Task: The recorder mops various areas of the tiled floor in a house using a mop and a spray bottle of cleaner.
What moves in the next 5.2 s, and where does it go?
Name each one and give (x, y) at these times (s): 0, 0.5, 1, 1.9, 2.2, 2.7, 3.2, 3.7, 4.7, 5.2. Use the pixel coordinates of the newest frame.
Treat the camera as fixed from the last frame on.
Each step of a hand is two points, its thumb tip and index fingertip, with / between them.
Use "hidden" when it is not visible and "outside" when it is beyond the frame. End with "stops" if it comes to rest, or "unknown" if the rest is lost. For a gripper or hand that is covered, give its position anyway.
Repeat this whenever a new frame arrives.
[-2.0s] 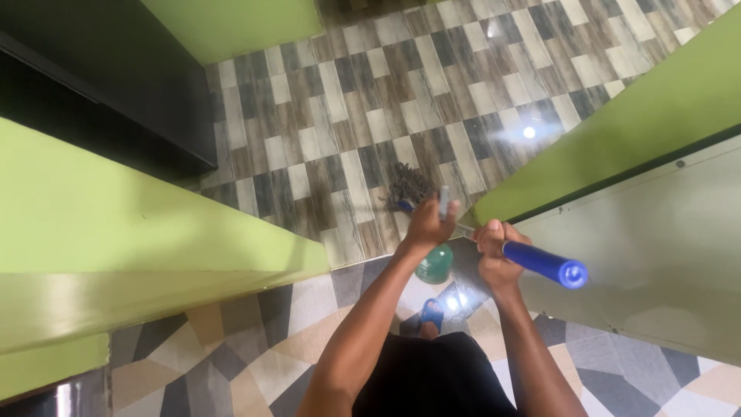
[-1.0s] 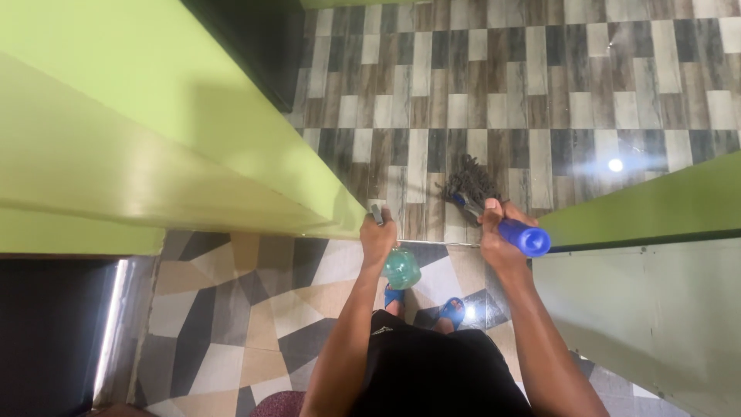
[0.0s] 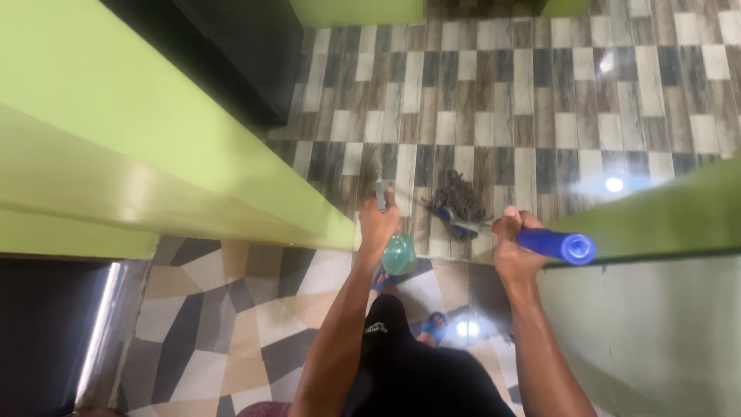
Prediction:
string mop with blue grip: (484, 228) (468, 113) (440, 22) outside outside outside outside outside outside outside
green spray bottle: (397, 246) (388, 172) (368, 60) outside outside outside outside outside outside outside
left hand: (390, 187)/(392, 203) (383, 126)/(374, 131) (376, 45)/(371, 55) outside outside outside outside outside outside outside
right hand: (508, 210)/(502, 231) (500, 73)/(502, 82) unknown

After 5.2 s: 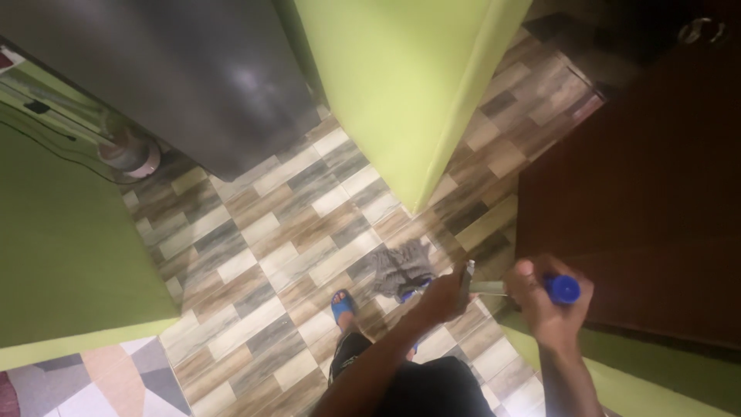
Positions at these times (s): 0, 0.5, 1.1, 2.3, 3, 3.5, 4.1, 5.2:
string mop with blue grip: (484, 287) (390, 228) (360, 214) (353, 197) (393, 259) (420, 294) (318, 219) (427, 311)
green spray bottle: (464, 285) (363, 247) (356, 279) (338, 266) (375, 270) (409, 286) (308, 287) (417, 300)
left hand: (475, 297)/(466, 265) (382, 250)/(374, 221) (367, 278)/(353, 250) (351, 262)/(338, 239) (391, 269)/(374, 245) (423, 295)/(413, 270) (324, 280)/(307, 261) (430, 317)/(422, 283)
right hand: (521, 264)/(518, 283) (424, 250)/(421, 262) (400, 239)/(403, 244) (384, 224)/(384, 235) (412, 282)/(414, 284) (434, 285)/(442, 309) (342, 242)/(351, 258) (439, 302)/(442, 321)

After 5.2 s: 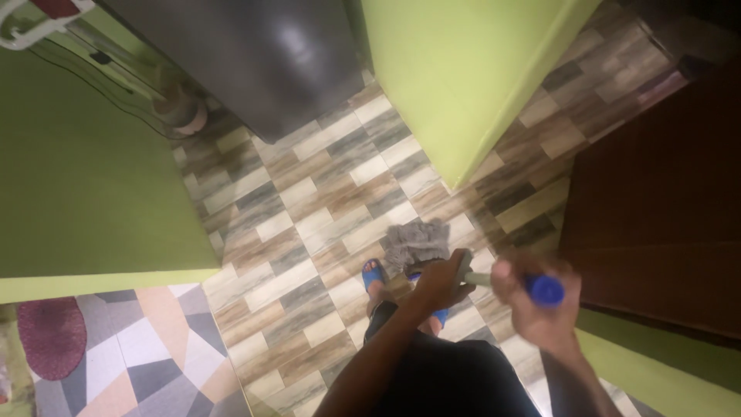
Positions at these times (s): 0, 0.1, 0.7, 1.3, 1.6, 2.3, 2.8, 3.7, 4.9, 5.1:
string mop with blue grip: (477, 278) (472, 277) (401, 153) (438, 227) (481, 259) (364, 176) (401, 205) (339, 227) (317, 205) (276, 201)
green spray bottle: (462, 269) (455, 264) (385, 249) (411, 237) (463, 255) (366, 226) (383, 229) (336, 239) (329, 220) (282, 216)
left hand: (474, 287)/(469, 252) (466, 281)/(461, 244) (398, 243)/(388, 222) (438, 235)/(425, 212) (479, 265)/(467, 241) (382, 223)/(365, 202) (406, 224)/(390, 202) (354, 239)/(336, 216) (339, 223)/(327, 195) (298, 209)/(280, 191)
right hand: (501, 265)/(501, 286) (494, 272)/(493, 285) (423, 184)/(421, 194) (463, 257)/(469, 264) (515, 245)/(513, 248) (393, 209)/(394, 220) (429, 234)/(430, 237) (351, 246)/(365, 258) (310, 181)/(308, 184) (281, 212)/(283, 220)

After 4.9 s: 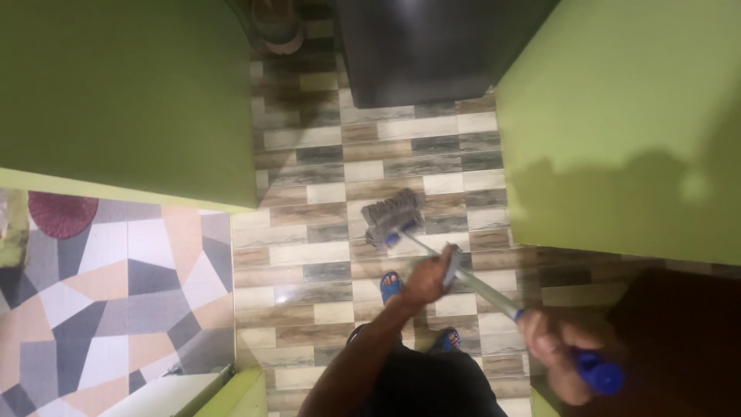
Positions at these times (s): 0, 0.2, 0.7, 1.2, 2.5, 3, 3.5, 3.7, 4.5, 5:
string mop with blue grip: (472, 281) (418, 243) (350, 147) (466, 259) (427, 240) (437, 280) (325, 191) (318, 179) (527, 389) (364, 329)
green spray bottle: (442, 269) (390, 236) (360, 249) (442, 253) (397, 241) (422, 270) (327, 268) (351, 295) (491, 350) (351, 307)
left hand: (451, 278)/(452, 242) (409, 235)/(402, 209) (372, 241)/(353, 222) (453, 256)/(442, 227) (418, 245)/(406, 216) (424, 277)/(425, 242) (345, 265)/(332, 239) (359, 297)/(342, 271) (500, 349)/(484, 324) (357, 309)/(337, 292)
right hand: (550, 323)/(547, 326) (473, 313)/(468, 319) (377, 198)/(378, 194) (537, 299)/(532, 301) (490, 290)/(493, 300) (487, 328)/(486, 341) (365, 220)/(364, 230) (354, 204)/(357, 208) outside (411, 381)/(423, 384)

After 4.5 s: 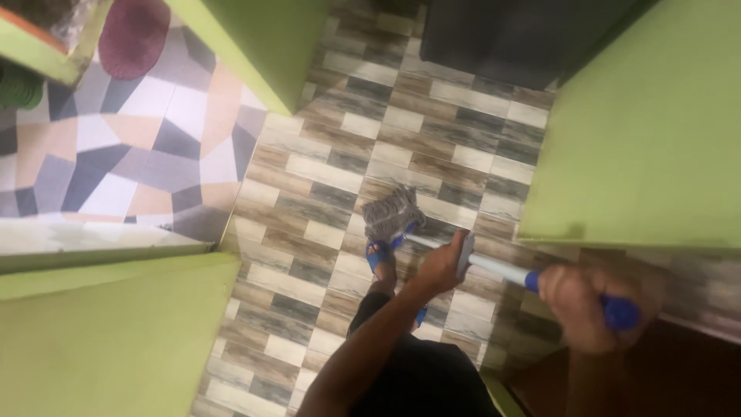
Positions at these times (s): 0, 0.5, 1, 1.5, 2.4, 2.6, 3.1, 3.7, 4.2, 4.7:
string mop with blue grip: (486, 263) (358, 177) (356, 131) (640, 141) (398, 94) (347, 92) (417, 131) (664, 211) (475, 231) (356, 208)
green spray bottle: (462, 257) (350, 180) (373, 148) (588, 169) (396, 155) (375, 163) (418, 160) (611, 214) (443, 244) (390, 228)
left hand: (471, 259)/(465, 230) (354, 186)/(343, 159) (384, 154)/(368, 129) (602, 170)/(591, 146) (408, 155)/(389, 137) (382, 160)/(363, 140) (427, 157)/(413, 141) (626, 223)/(617, 196) (459, 235)/(446, 212) (399, 225)/(380, 211)
right hand: (569, 277)/(573, 307) (390, 189)/(398, 204) (436, 143)/(438, 152) outside (445, 122)/(454, 134) (383, 114)/(396, 125) (515, 122)/(510, 130) outside (561, 248)/(565, 258) (424, 221)/(423, 222)

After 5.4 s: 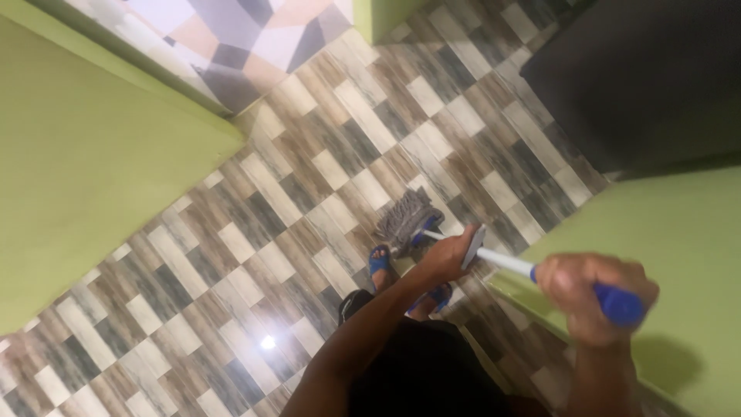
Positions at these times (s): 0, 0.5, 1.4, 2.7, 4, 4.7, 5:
string mop with blue grip: (492, 257) (351, 206) (399, 241) outside (336, 276) outside outside
green spray bottle: (471, 248) (346, 202) (389, 232) (511, 403) (338, 279) outside (394, 382)
left hand: (476, 256)/(475, 225) (354, 203)/(341, 182) (394, 240)/(390, 213) outside/(520, 390) (346, 283)/(352, 261) outside (396, 389)/(414, 369)
right hand: (574, 278)/(567, 294) (384, 270)/(389, 254) (453, 282)/(455, 302) outside (373, 387)/(375, 375) outside outside

